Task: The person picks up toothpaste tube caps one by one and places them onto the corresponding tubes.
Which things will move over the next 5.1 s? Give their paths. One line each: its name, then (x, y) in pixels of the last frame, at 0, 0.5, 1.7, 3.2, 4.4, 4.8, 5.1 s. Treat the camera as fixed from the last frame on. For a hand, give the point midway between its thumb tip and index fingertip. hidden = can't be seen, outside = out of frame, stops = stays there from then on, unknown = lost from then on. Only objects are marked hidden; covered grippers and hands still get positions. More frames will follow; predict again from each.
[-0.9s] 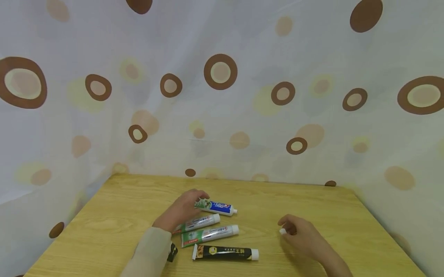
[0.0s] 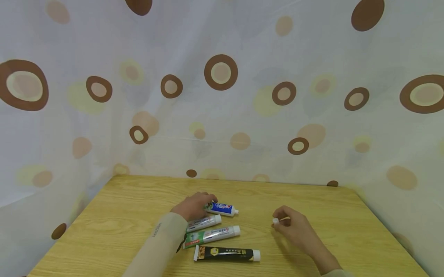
blue and green toothpaste tube: (212, 208) (213, 207) (223, 192) (229, 208) (227, 217) stops
small white toothpaste cap: (275, 221) (273, 221) (272, 216) (272, 209) (264, 215) (261, 216) (260, 216)
left hand: (219, 206) (218, 206) (224, 190) (236, 206) (235, 216) stops
right hand: (276, 219) (275, 217) (273, 212) (273, 203) (267, 210) stops

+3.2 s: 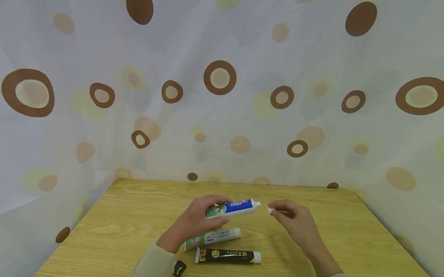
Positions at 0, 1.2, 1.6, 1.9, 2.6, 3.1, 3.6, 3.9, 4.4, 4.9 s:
blue and green toothpaste tube: (229, 209) (227, 219) stops
small white toothpaste cap: (271, 210) (264, 216) (261, 217) stops
left hand: (236, 208) (235, 217) stops
right hand: (272, 205) (266, 211) (264, 213) stops

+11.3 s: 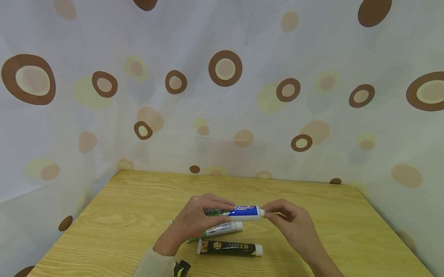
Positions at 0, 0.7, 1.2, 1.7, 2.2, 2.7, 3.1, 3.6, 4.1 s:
blue and green toothpaste tube: (231, 213) (232, 213) (232, 214) (232, 215) (231, 215) (231, 213) (227, 212) (219, 208) (207, 203)
small white toothpaste cap: (263, 212) (264, 213) (264, 214) (264, 216) (263, 217) (262, 214) (259, 212) (249, 207) (232, 200)
left hand: (238, 212) (239, 212) (238, 212) (239, 213) (239, 215) (239, 213) (237, 212) (229, 208) (217, 203)

